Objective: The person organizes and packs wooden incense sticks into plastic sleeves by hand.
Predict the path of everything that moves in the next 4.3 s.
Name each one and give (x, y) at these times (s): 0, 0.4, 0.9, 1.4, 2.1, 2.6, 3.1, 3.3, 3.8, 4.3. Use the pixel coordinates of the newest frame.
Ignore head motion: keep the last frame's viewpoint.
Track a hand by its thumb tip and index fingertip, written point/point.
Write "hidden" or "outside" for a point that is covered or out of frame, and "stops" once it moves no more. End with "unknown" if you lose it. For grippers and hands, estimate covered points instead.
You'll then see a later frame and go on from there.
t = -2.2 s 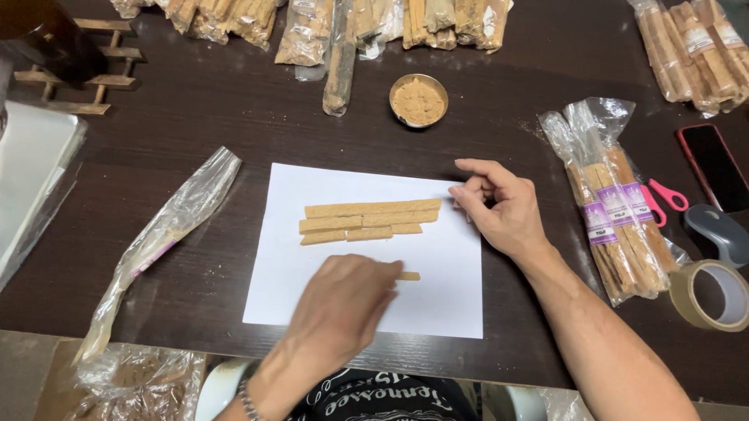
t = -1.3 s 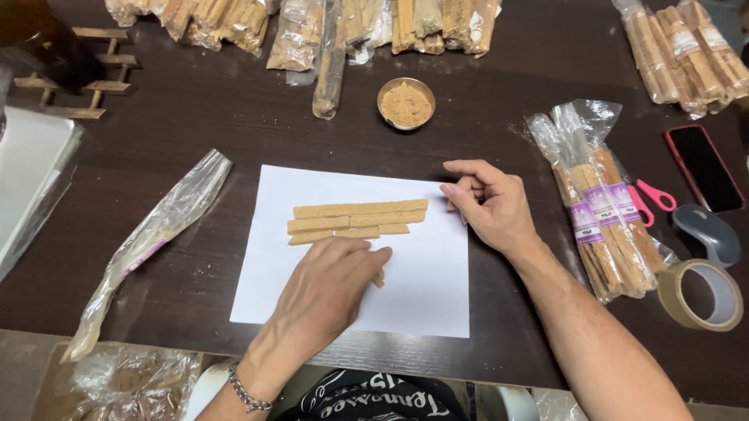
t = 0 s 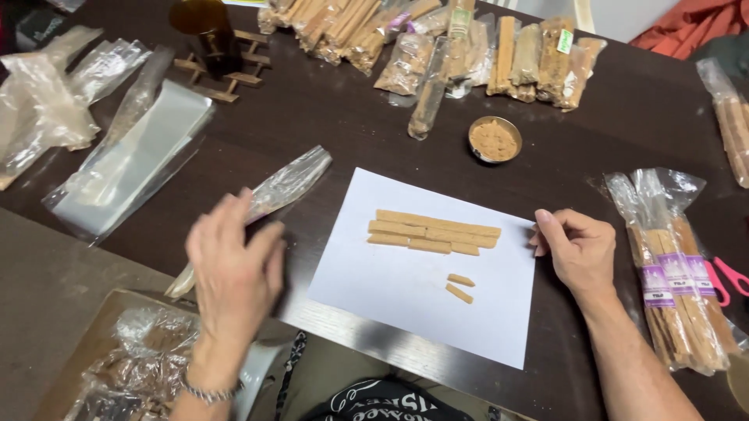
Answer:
crumpled plastic sleeve with purple label: (267, 199) (274, 194) (281, 170) stops
clear flat plastic sleeve: hidden hidden hidden (123, 164) (456, 311) (440, 348) (434, 355) (466, 368) (486, 398) (504, 385)
left hand: (279, 239)/(277, 223) (257, 212)/(264, 202) (182, 129)/(183, 118) (150, 97)/(154, 95) (436, 328)/(450, 306) (350, 317)/(360, 332) (368, 347)/(374, 321) outside/(460, 366) (465, 398)/(446, 410) (437, 396)/(407, 400)
right hand: (540, 210)/(538, 242) (538, 211)/(536, 240) (540, 207)/(535, 232) (542, 208)/(537, 232) (460, 326)/(461, 273) (548, 349)/(535, 370) (550, 374)/(531, 381) (513, 400)/(486, 398) outside/(536, 401) (594, 399)/(570, 402)

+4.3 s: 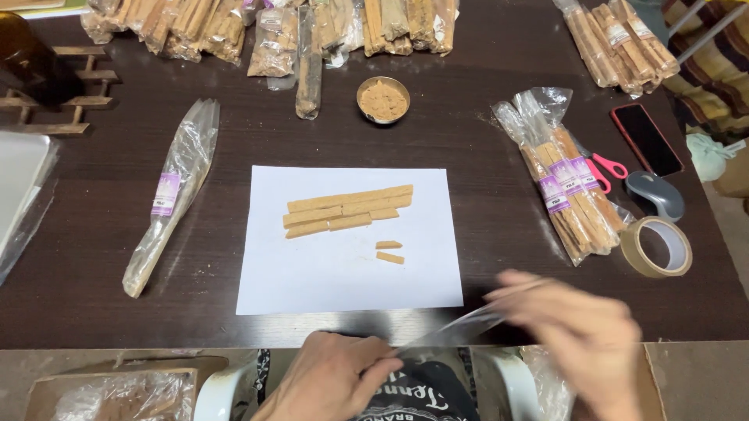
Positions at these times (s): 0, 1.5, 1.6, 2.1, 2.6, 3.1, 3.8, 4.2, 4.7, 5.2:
clear flat plastic sleeve: (451, 329) (456, 228) (449, 226) (430, 224) (433, 155) (433, 139) (399, 141) (391, 150) (398, 149) (398, 135)
long flat incense stick: (350, 198) (369, 131) (356, 75) (450, 36) (420, 73) (422, 160) (393, 160) (388, 160) (396, 165) (388, 152)
medium flat incense stick piece: (312, 215) (312, 215) (312, 215) hidden hidden hidden (292, 74) (386, 70) (404, 87) (409, 86)
left hand: (397, 361)/(373, 375) (357, 143)/(363, 106) (354, 99)/(334, 42) (447, 71)/outside (425, 98)/(435, 24) (334, 208)/(339, 186) (275, 48)/(241, 19) (389, 60)/(379, 50) (402, 83)/(401, 88) (417, 66)/(415, 74)
right hand: (522, 313)/(505, 322) (486, 192)/(481, 190) (476, 191)/(467, 189) (445, 185)/(440, 188) (448, 138)/(447, 121) (467, 113)/(478, 97) (419, 134)/(417, 124) (405, 138)/(402, 131) (415, 121)/(410, 112) (431, 95)/(426, 90)

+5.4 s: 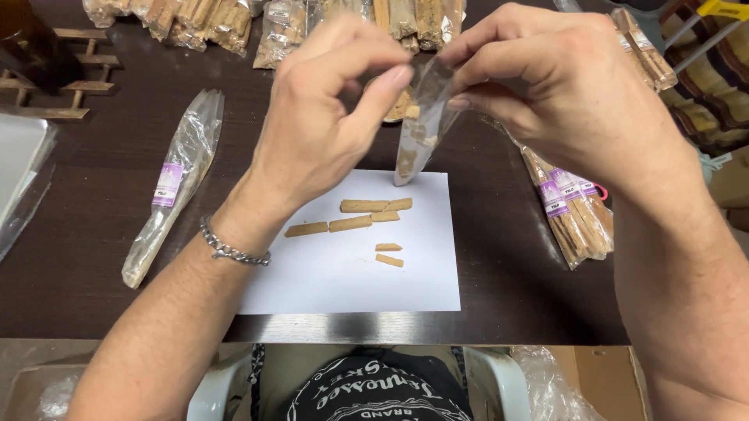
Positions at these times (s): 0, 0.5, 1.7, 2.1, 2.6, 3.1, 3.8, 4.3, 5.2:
clear flat plastic sleeve: (421, 126) (450, 107) hidden (445, 135) (406, 148) (404, 146) (404, 138) (408, 132) (401, 144)
long flat incense stick: (408, 144) (431, 130) hidden (432, 155) (403, 163) (403, 160) (400, 152) (402, 148) (399, 159)
medium flat incense stick piece: (364, 206) (369, 205) (336, 169) (336, 164) (403, 68) (398, 89) hidden hidden hidden
short incense stick fragment: (399, 205) (399, 205) (399, 205) (399, 205) (399, 205) (399, 205) (399, 205) (403, 200) (404, 66)
left hand: (404, 70)/(409, 71) (346, 198)/(346, 205) (340, 182)/(336, 165) (333, 167)/(326, 125) (391, 55)/(386, 52) (399, 73)/(409, 64) (375, 101)/(365, 72) (393, 202)/(391, 212) (384, 44)/(370, 59)
right hand: (453, 96)/(454, 89) (482, 74)/(493, 66) unknown

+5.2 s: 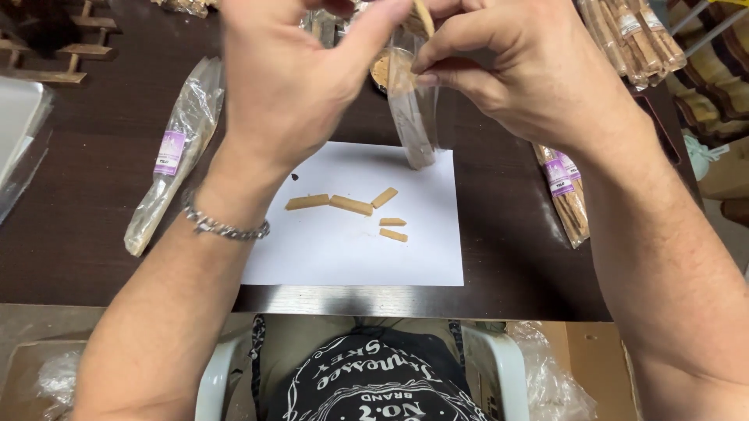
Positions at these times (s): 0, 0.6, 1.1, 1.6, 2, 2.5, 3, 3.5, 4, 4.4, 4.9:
clear flat plastic sleeve: (413, 108) (411, 104) (405, 108) (391, 111) (392, 117) (392, 124) (392, 123) (391, 115) (393, 107) (395, 113) (391, 105)
long flat incense stick: (411, 123) (407, 123) (402, 126) (395, 127) (397, 128) (402, 136) (400, 133) (399, 124) (404, 117) stops
left hand: outside/(389, 9) (394, 94)/(384, 15) (408, 100)/(401, 85) (389, 90)/(380, 75) (390, 113)/(378, 83) (386, 121)/(381, 94) (383, 131)/(379, 94) (371, 105)/(355, 68) (374, 115)/(357, 53) (383, 111)/(371, 105) (381, 95)/(355, 61)
right hand: (410, 82)/(417, 70) (412, 59)/(409, 59) (395, 59)/(395, 50) (397, 151)/(392, 123) (401, 146)/(401, 125) (405, 145)/(399, 126) (406, 143)/(399, 125) (410, 138)/(403, 120) (416, 134)/(412, 116) (409, 133)/(405, 117) (410, 130)/(411, 122)

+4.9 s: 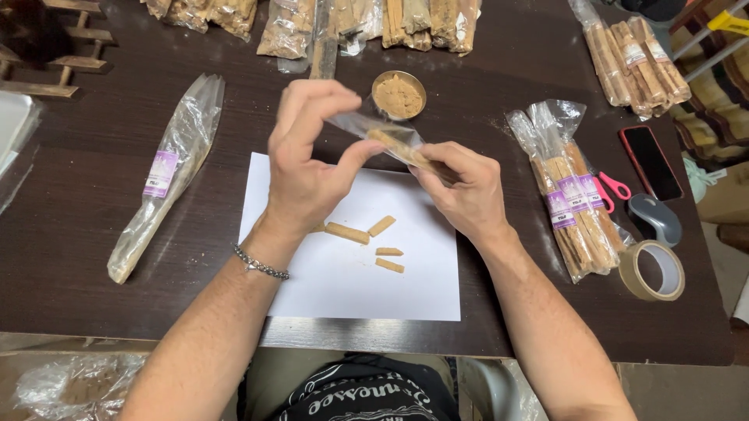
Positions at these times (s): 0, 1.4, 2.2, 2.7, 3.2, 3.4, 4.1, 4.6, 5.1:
clear flat plastic sleeve: (396, 143) (398, 150) (398, 147) (396, 159) (398, 191) (398, 192) (411, 195) stops
long flat incense stick: (412, 158) (412, 160) (415, 158) (410, 168) (415, 205) (415, 206) (424, 211) stops
left hand: (386, 137)/(361, 102) (377, 144)/(380, 147) (374, 137)/(387, 137) (369, 151)/(385, 153) (366, 173)/(377, 167) (363, 174)/(375, 172) (359, 169)/(369, 158) stops
right hand: (414, 164)/(415, 156) (416, 168)/(410, 153) (418, 167)/(412, 150) (415, 176)/(407, 158) (415, 185)/(406, 186) (416, 186)/(406, 188) (453, 153)/(442, 135) (441, 226)/(437, 190) (441, 205)/(429, 194)

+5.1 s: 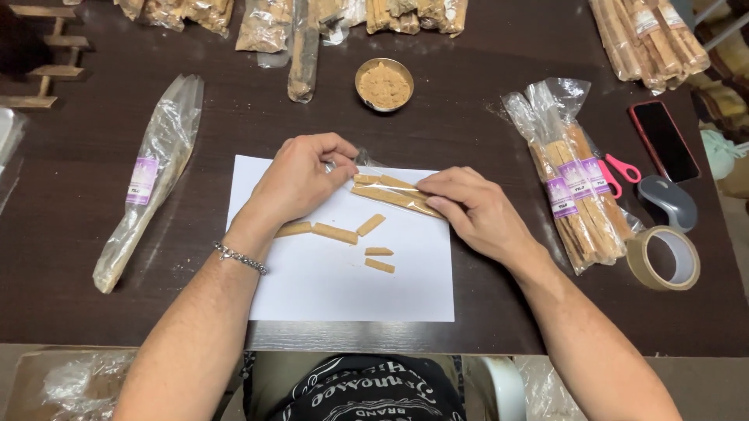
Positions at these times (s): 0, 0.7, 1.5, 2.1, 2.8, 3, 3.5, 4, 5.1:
short flat incense stick piece: (335, 233) (335, 233) (335, 233) (337, 237) (279, 173) (291, 176) (318, 160) (350, 164) (386, 180)
left hand: (341, 171)/(355, 157) (342, 170)/(343, 172) (297, 167)/(300, 147) (319, 241)/(334, 216) (258, 187)/(253, 137) (267, 187)/(264, 133) (295, 165)/(295, 117) (308, 156)/(315, 110) (275, 243)/(274, 240)
right hand: (428, 200)/(416, 189) (410, 215)/(410, 186) (457, 176)/(461, 149) (465, 166)/(466, 146) (467, 166)/(466, 146) (459, 178)/(457, 154) (438, 219)/(433, 196) (438, 216)/(433, 182) (443, 217)/(442, 152)

